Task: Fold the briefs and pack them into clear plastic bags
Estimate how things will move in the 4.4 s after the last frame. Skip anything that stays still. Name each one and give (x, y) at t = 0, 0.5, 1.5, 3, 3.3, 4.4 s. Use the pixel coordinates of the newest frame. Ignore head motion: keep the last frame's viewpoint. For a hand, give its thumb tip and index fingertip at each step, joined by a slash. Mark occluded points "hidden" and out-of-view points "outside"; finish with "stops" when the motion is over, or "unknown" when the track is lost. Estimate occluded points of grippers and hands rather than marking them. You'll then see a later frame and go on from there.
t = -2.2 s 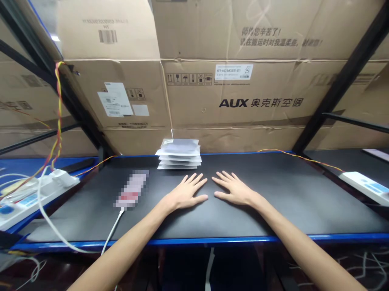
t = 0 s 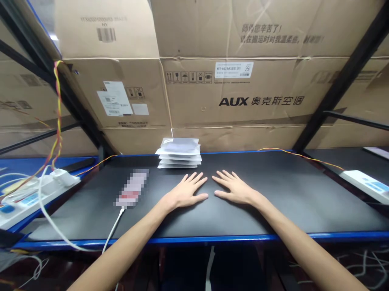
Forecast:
frosted plastic bag with white label: (181, 145) (181, 145) (208, 182) (213, 176) (212, 177) (210, 180)

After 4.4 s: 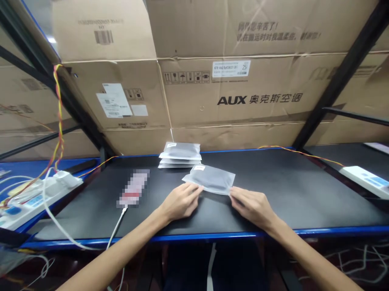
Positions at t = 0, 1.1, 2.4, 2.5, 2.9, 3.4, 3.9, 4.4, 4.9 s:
frosted plastic bag with white label: (210, 179) (212, 178) (215, 177) (216, 177) (215, 177) (224, 163) (220, 158) stops
navy blue briefs: hidden hidden (219, 192) (217, 193) (215, 205) (218, 207) (219, 200) (215, 186) (215, 187)
left hand: (197, 198)/(207, 190) (211, 205)/(219, 197) (211, 191)/(215, 191) (207, 195)/(215, 195) (197, 204)/(210, 205) (200, 212)/(213, 213) (204, 205)/(215, 200) (196, 196)/(209, 192) (214, 191)/(215, 189)
right hand: (234, 197)/(227, 196) (232, 198)/(224, 195) (235, 195)/(228, 193) (236, 194)/(231, 194) (233, 197)/(226, 186) (228, 178)/(225, 174) (225, 167)/(224, 166) (231, 179)/(226, 178) (222, 196)/(222, 178)

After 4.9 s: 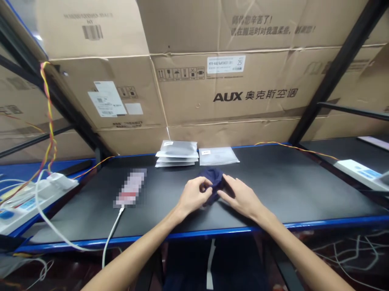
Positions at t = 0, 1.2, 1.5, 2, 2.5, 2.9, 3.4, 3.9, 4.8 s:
navy blue briefs: (212, 184) (209, 189) (207, 187) (206, 188) (208, 187) (203, 197) (208, 196) (211, 197) (206, 199)
left hand: (211, 189)/(212, 187) (205, 193)/(205, 190) (177, 177)/(176, 171) (168, 187)/(171, 180) (176, 187)/(179, 187) (170, 211)/(174, 215) (189, 181)/(196, 178) (192, 169)/(196, 168) (204, 197)/(204, 178)
right hand: (220, 193)/(220, 176) (226, 197)/(221, 181) (235, 197)/(229, 181) (239, 196)/(232, 181) (245, 190)/(242, 191) (248, 204)/(243, 209) (245, 183)/(235, 175) (240, 166)/(237, 165) (218, 194)/(215, 176)

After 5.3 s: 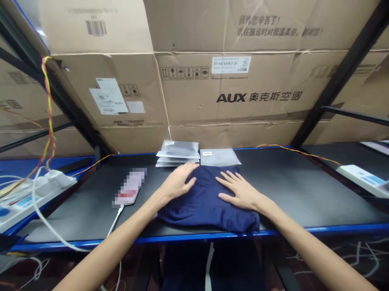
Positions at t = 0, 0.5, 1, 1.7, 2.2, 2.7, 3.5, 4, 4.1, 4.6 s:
frosted plastic bag with white label: (179, 149) (185, 150) (211, 179) (210, 179) (210, 177) (210, 177) (206, 177) (206, 177) stops
left hand: (194, 178)/(199, 165) (182, 159)/(189, 150) (208, 191)/(218, 181) (182, 188)/(188, 187) (184, 189)/(185, 191) (184, 190)/(186, 191) (178, 183)/(183, 185) (189, 192)/(200, 189) (198, 195)/(209, 189) (208, 192)/(214, 179)

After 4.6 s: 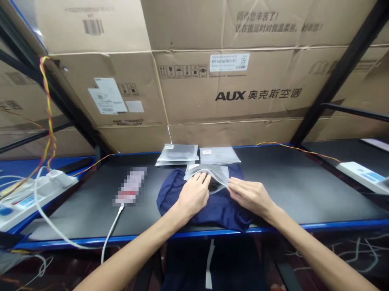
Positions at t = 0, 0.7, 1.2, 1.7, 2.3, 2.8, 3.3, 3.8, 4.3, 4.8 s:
frosted plastic bag with white label: (208, 174) (210, 172) (208, 171) (219, 161) (216, 153) stops
black briefs: (212, 184) (215, 187) (213, 199) (214, 198) (210, 182) (214, 184) (213, 179) (227, 181) (228, 185) (218, 181)
left hand: (207, 189)/(213, 176) (204, 191)/(216, 186) (195, 205)/(213, 204) (193, 206)/(211, 204) (201, 191)/(209, 184) (199, 197)/(214, 178) (198, 185)/(206, 180) (225, 194)/(228, 186) (227, 185)/(224, 188) (198, 176)/(200, 168)
right hand: (232, 188)/(226, 189) (236, 183)/(232, 186) (229, 184)/(219, 178) (237, 171)/(229, 167) (230, 166)/(225, 160) (237, 187)/(230, 178) (241, 194)/(234, 182) (243, 191)/(237, 178) (235, 190)/(232, 173) (239, 190)/(233, 174)

